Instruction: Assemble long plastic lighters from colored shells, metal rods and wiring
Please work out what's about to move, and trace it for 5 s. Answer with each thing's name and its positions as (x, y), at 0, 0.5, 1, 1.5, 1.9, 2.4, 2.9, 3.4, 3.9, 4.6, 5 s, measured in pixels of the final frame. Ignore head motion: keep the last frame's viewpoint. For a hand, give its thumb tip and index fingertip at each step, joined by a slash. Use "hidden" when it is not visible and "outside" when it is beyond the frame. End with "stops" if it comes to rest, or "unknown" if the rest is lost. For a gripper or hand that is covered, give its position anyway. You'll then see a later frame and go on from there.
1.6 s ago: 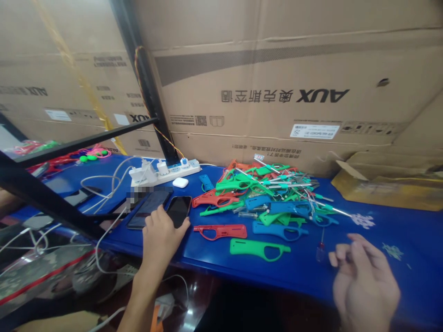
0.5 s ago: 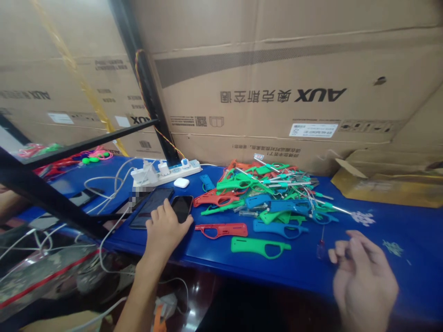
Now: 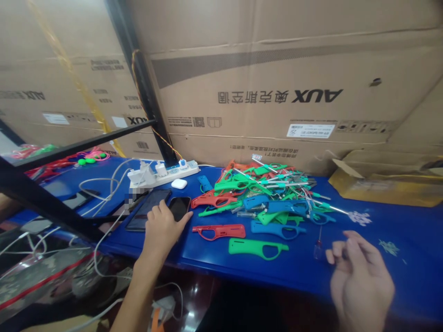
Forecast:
green lighter shell: (256, 247) (256, 247) (256, 247) (256, 247) (256, 247) (256, 247) (256, 247) (254, 247) (247, 245) (279, 230) (254, 237)
red lighter shell: (221, 231) (221, 231) (221, 231) (221, 231) (221, 231) (221, 231) (221, 231) (222, 230) (220, 222) stops
left hand: (188, 212)/(161, 202) (188, 213)/(163, 210) (186, 213)/(163, 204) (186, 213)/(163, 204) (187, 209)/(162, 197) (189, 205)/(170, 191) (220, 232)/(218, 219) (221, 237)/(216, 235) (216, 225)/(220, 225) (217, 227)/(218, 217) (212, 221)/(214, 213)
right hand: (345, 236)/(347, 236) (347, 238)/(350, 238) (345, 237)/(348, 238) (345, 237)/(348, 238) (345, 237)/(347, 238) (339, 236)/(339, 235) (299, 253)/(291, 254) (280, 260)/(275, 253) (242, 258)/(240, 238) (275, 239)/(276, 220) (261, 242)/(265, 221)

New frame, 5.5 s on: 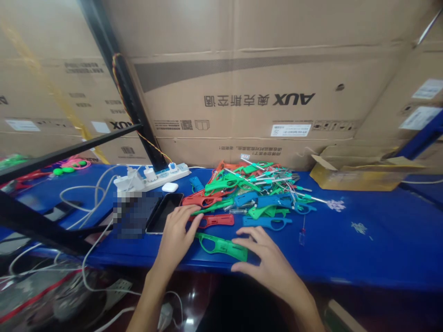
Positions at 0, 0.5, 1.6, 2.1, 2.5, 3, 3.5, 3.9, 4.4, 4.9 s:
black smartphone: (164, 213) (164, 213) (166, 230) (167, 229) (167, 228) stops
left hand: (200, 216)/(201, 210) (169, 224)/(157, 217) (178, 234)/(146, 222) (175, 231)/(147, 221) (174, 231)/(150, 220) (173, 229)/(149, 215) (174, 229)/(149, 218) (174, 229)/(150, 219) (174, 227)/(152, 214) (173, 226)/(151, 214)
right hand: (233, 265)/(231, 243) (240, 248)/(236, 238) stops

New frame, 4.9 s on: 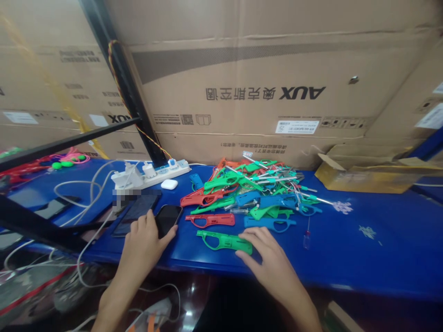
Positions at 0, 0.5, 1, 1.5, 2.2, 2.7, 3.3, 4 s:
right hand: (239, 250)/(237, 240) (239, 251)/(237, 239) (239, 250)/(237, 238) (239, 250)/(237, 238) (239, 249)/(237, 238) (241, 248)/(237, 236) (243, 245)/(240, 231) (242, 244)/(242, 231)

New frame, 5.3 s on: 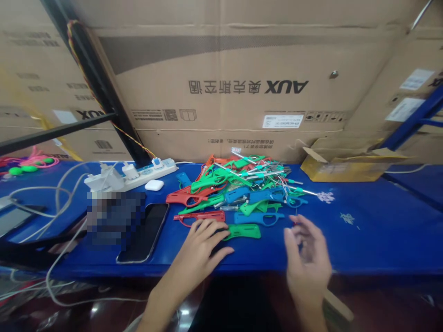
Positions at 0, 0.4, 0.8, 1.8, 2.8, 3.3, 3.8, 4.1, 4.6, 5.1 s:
metal rod with teal collar and wires: (228, 171) (228, 171) (228, 171) (253, 151) (244, 144) (245, 154) (251, 181) (260, 194) (265, 198) (279, 186)
left hand: (230, 248)/(232, 236) (224, 240)/(228, 230) (219, 234)/(223, 223) (258, 152)/(255, 152) (248, 147)/(252, 147) (248, 158)/(252, 155) (247, 178)/(252, 175) (249, 174)/(254, 175) (249, 171)/(249, 174) (237, 164)/(238, 164)
right hand: (288, 229)/(297, 214) (342, 212)/(348, 209) (327, 212)/(332, 210) (323, 214)/(318, 214) (263, 174)/(256, 168) (246, 179)/(245, 180) (256, 163)/(251, 169) (254, 166)/(250, 170) (252, 169)/(248, 171) (268, 156)/(261, 159)

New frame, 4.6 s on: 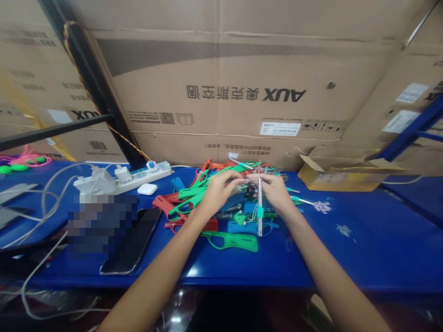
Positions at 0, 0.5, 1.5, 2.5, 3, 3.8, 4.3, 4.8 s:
black smartphone: (132, 241) (132, 241) (140, 232) (140, 232) (143, 225) (137, 232) stops
green lighter shell: (231, 240) (231, 240) (231, 240) (231, 241) (231, 240) (231, 241) (231, 240) (237, 251)
metal rod with teal collar and wires: (260, 207) (275, 195) (281, 226) (276, 304) (275, 306) (256, 302) (186, 249) (193, 244)
left hand: (244, 179)/(244, 182) (233, 171)/(234, 171) (154, 236)/(127, 228) (150, 232)/(121, 222) (153, 226)/(125, 223) (192, 270)/(191, 242) (192, 252)/(194, 262) (200, 244)/(205, 248)
right hand: (248, 177)/(244, 179) (264, 165)/(258, 167) (261, 183)/(256, 183) (258, 239)/(252, 238) (258, 241)/(251, 240) (251, 241)/(243, 237) (239, 251)/(242, 230) (235, 254)/(235, 233)

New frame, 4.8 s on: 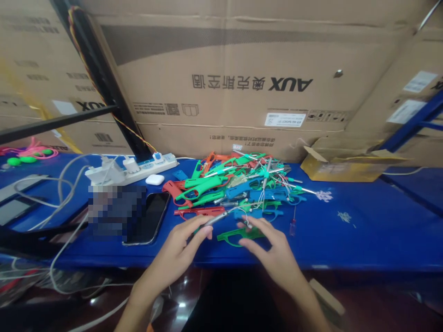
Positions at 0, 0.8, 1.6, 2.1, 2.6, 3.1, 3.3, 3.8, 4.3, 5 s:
metal rod with teal collar and wires: (203, 227) (200, 237) (198, 237) (198, 238) (198, 238) (198, 237) (198, 237) (196, 235) (197, 235) (196, 243)
left hand: (210, 226)/(215, 231) (210, 235)/(217, 232) (208, 237)/(215, 231) (207, 236)/(223, 231) (215, 237)/(222, 229) (218, 233)/(221, 235) (217, 232)/(220, 232) (217, 232)/(221, 232) (217, 233)/(220, 230) (239, 237)/(243, 235)
right hand: (243, 235)/(241, 217) (250, 239)/(249, 240) (251, 235)/(248, 238) (251, 235)/(245, 235) (251, 234)/(248, 237) (251, 234)/(250, 238) (253, 233)/(250, 238) (255, 241)/(245, 233) (257, 243)/(251, 232) (256, 245)/(248, 235)

